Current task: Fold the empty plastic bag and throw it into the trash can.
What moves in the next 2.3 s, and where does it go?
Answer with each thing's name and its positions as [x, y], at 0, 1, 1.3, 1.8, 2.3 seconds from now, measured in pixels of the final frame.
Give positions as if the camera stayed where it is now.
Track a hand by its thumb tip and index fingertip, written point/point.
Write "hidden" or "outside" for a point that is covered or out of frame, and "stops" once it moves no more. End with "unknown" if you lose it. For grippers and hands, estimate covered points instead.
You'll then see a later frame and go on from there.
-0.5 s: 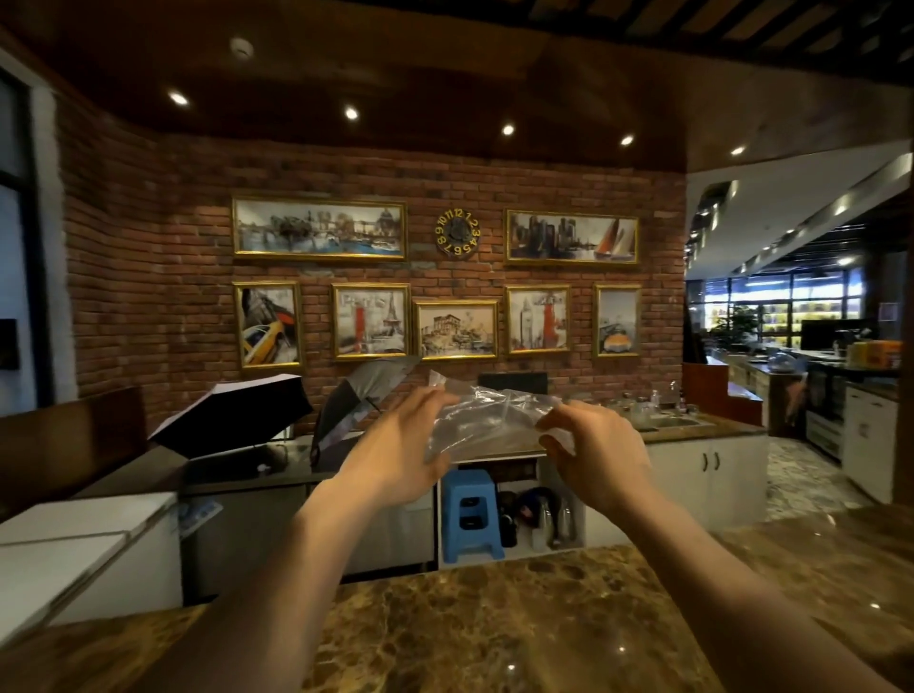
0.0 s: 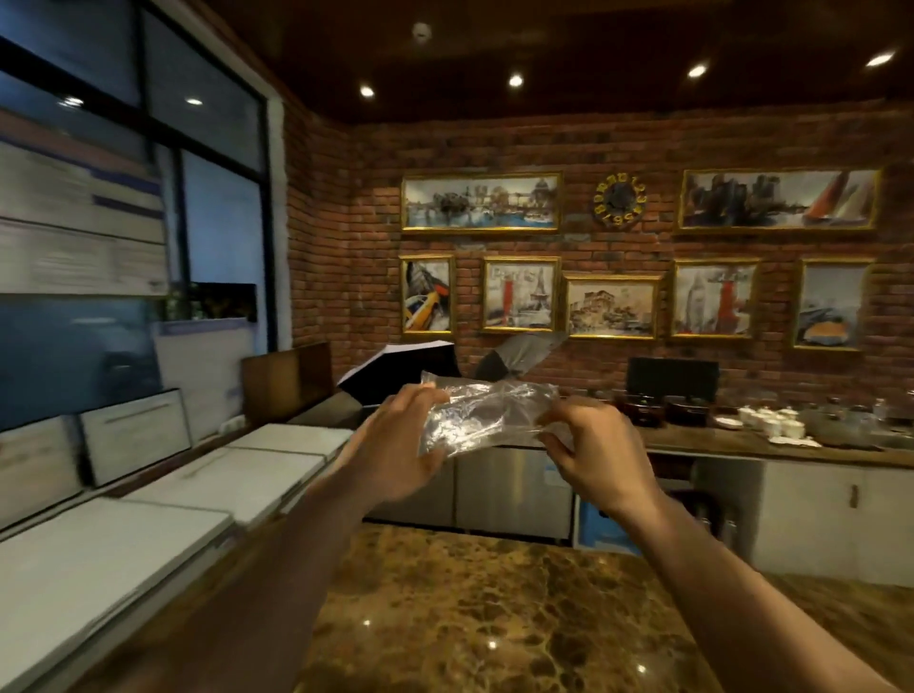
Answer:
clear plastic bag: [488, 414] outside outside outside outside
left hand: [450, 445]/[448, 386] outside outside outside outside
right hand: [541, 436]/[536, 422] outside outside outside outside

